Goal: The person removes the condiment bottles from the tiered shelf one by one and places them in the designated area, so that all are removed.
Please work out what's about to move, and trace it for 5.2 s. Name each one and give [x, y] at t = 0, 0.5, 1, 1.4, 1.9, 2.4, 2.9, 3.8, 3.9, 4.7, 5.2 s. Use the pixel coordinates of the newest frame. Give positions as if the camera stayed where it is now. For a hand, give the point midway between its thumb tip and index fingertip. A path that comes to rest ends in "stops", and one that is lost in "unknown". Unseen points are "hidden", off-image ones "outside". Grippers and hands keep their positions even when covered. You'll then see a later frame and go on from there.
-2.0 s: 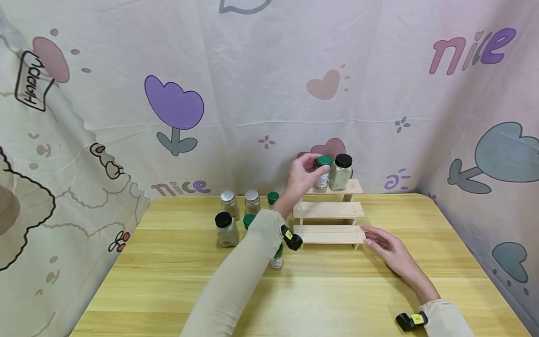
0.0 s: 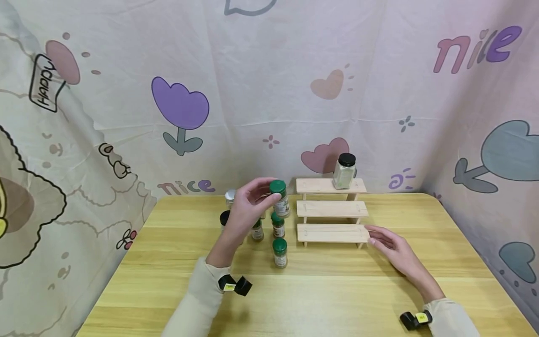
small spice bottle with green cap: [280, 198] [266, 214] [258, 226] [253, 235] [254, 245] [255, 250] stops
left hand: [273, 189] [258, 205] [250, 218] [245, 228] [246, 240] [249, 246] [248, 248] [268, 225] [272, 222] [306, 201] [320, 189]

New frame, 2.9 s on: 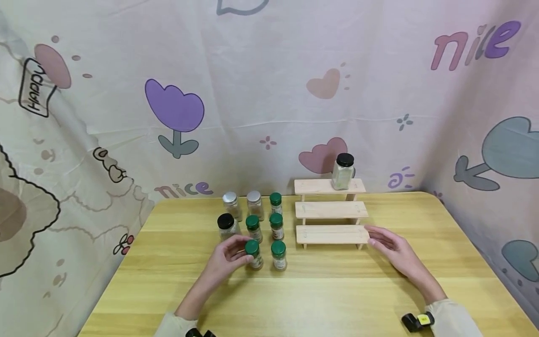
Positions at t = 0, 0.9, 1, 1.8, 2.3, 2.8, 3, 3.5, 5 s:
left hand: [246, 251] [265, 228] [270, 226] [303, 203] [318, 191] [327, 182] [327, 179] [331, 172] [342, 161]

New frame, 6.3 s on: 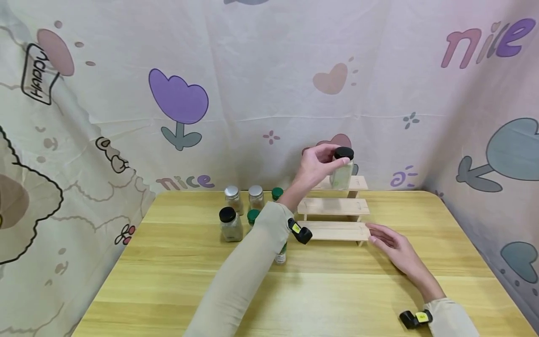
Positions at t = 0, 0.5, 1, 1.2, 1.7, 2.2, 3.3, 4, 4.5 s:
black-lidded glass jar of pale seasoning: [341, 168] [334, 174] [318, 182] [312, 187] [300, 199] [283, 209] [240, 236] [225, 253] [228, 253]
left hand: [342, 155] [331, 160] [314, 167] [308, 173] [294, 184] [276, 195] [228, 229] [215, 249] [217, 249]

